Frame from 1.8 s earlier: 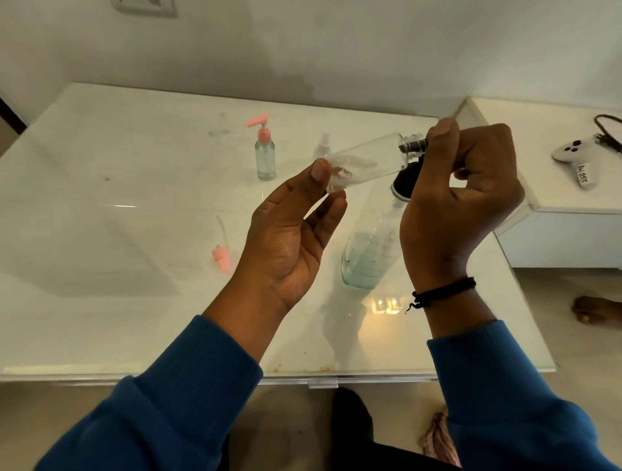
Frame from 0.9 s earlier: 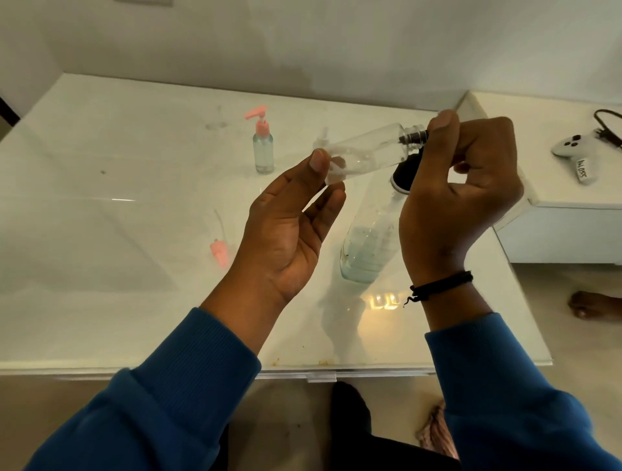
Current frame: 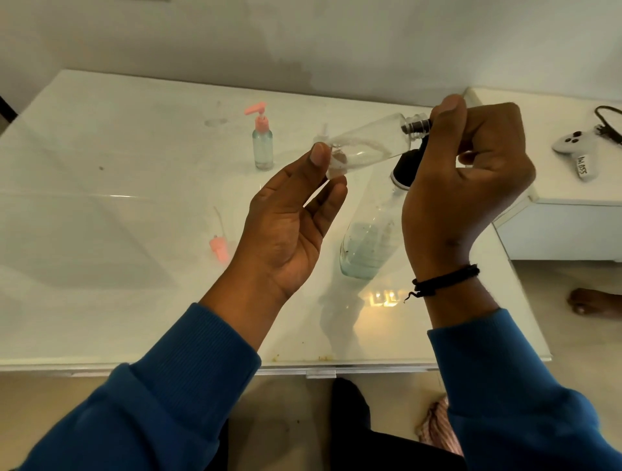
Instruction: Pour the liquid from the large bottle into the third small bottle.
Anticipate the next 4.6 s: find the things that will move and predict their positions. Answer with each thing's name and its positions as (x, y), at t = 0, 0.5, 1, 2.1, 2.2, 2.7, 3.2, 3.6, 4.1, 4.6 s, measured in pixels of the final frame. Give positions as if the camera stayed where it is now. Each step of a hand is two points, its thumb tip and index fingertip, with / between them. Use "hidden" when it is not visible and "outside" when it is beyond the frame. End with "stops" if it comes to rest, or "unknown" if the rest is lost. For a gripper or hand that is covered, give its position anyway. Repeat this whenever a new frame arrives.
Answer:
right hand: (461, 103)/(441, 141) (456, 117)/(430, 155) (462, 104)/(436, 142) (471, 104)/(444, 149) (463, 112)/(437, 156) (467, 105)/(437, 153) (454, 115)/(431, 157) (458, 111)/(433, 154) (460, 106)/(438, 148) (458, 110)/(436, 150)

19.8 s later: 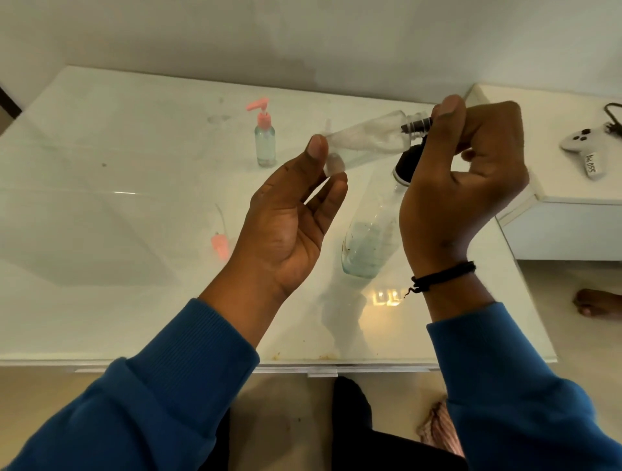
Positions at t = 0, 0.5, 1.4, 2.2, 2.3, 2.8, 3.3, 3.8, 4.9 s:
right hand: (464, 104)/(436, 147) (466, 106)/(437, 147) (463, 111)/(435, 151) (471, 101)/(439, 143) (462, 111)/(434, 150) (470, 96)/(446, 132) (464, 110)/(437, 148) (471, 100)/(444, 139) (464, 110)/(437, 149)

